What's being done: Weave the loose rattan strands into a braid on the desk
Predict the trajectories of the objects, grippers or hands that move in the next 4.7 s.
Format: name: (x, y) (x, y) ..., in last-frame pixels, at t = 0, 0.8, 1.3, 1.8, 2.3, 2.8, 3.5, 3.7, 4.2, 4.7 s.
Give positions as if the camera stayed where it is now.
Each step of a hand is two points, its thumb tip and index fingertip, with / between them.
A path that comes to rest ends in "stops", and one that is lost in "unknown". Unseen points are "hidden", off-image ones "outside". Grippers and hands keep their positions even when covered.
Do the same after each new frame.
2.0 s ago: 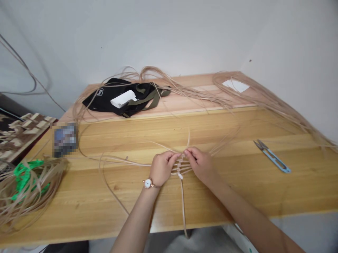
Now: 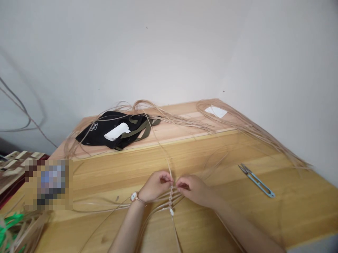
partly woven rattan braid: (171, 198) (171, 197) (171, 201) (171, 202) (173, 210) (174, 213) (175, 215) stops
left hand: (175, 184)/(174, 184) (173, 179)/(173, 182) (172, 179)/(172, 183) (172, 191)/(173, 189) (173, 200)/(175, 200) (171, 202)/(177, 202) (168, 204)/(178, 205) (169, 205)/(178, 207) (178, 217)/(178, 206) (176, 212)/(179, 207)
right hand: (180, 189)/(177, 191) (170, 185)/(172, 189) (171, 188)/(172, 194) (176, 193)/(172, 193) (180, 197)/(178, 202) (179, 199)/(175, 202) (174, 194)/(173, 197) (174, 196)/(173, 199) (175, 198)/(175, 202) (175, 194)/(175, 200)

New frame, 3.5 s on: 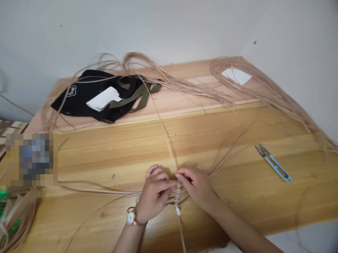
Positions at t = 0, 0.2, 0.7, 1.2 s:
left hand: (171, 186)/(182, 187) (171, 187)/(181, 189) (181, 199)/(182, 189) (179, 194)/(183, 190)

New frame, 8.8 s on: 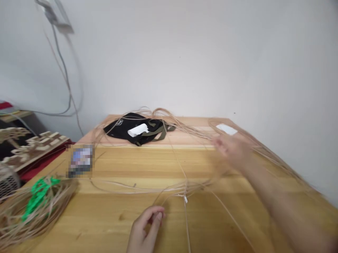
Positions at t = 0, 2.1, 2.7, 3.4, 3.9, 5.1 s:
long single rattan strand: (217, 143) (331, 73) (223, 156) (202, 212) (193, 241) (189, 228)
left hand: (162, 214)/(165, 212) (114, 189)/(111, 203) (163, 207)/(177, 216) (187, 242)/outside (188, 237)/outside (184, 234)/(188, 235)
right hand: (213, 147)/(211, 147) outside (222, 96)/(228, 97) (228, 144)/(228, 143) (196, 246)/(196, 251) (202, 235)/(195, 238)

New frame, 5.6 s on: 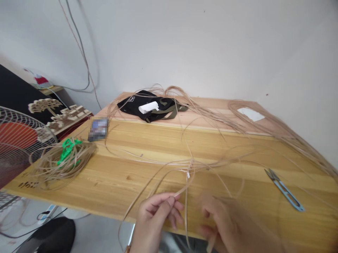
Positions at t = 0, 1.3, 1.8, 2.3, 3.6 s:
long single rattan strand: (184, 190) (187, 204) (189, 206) (188, 205) (191, 202)
left hand: (176, 197)/(180, 197) (183, 212)/(191, 203) (182, 218)/(192, 210) (184, 215)/(192, 211) (183, 217)/(192, 216)
right hand: (204, 215)/(203, 215) (198, 205)/(191, 210) (198, 205)/(188, 208) (196, 202)/(188, 203) (197, 210)/(199, 215)

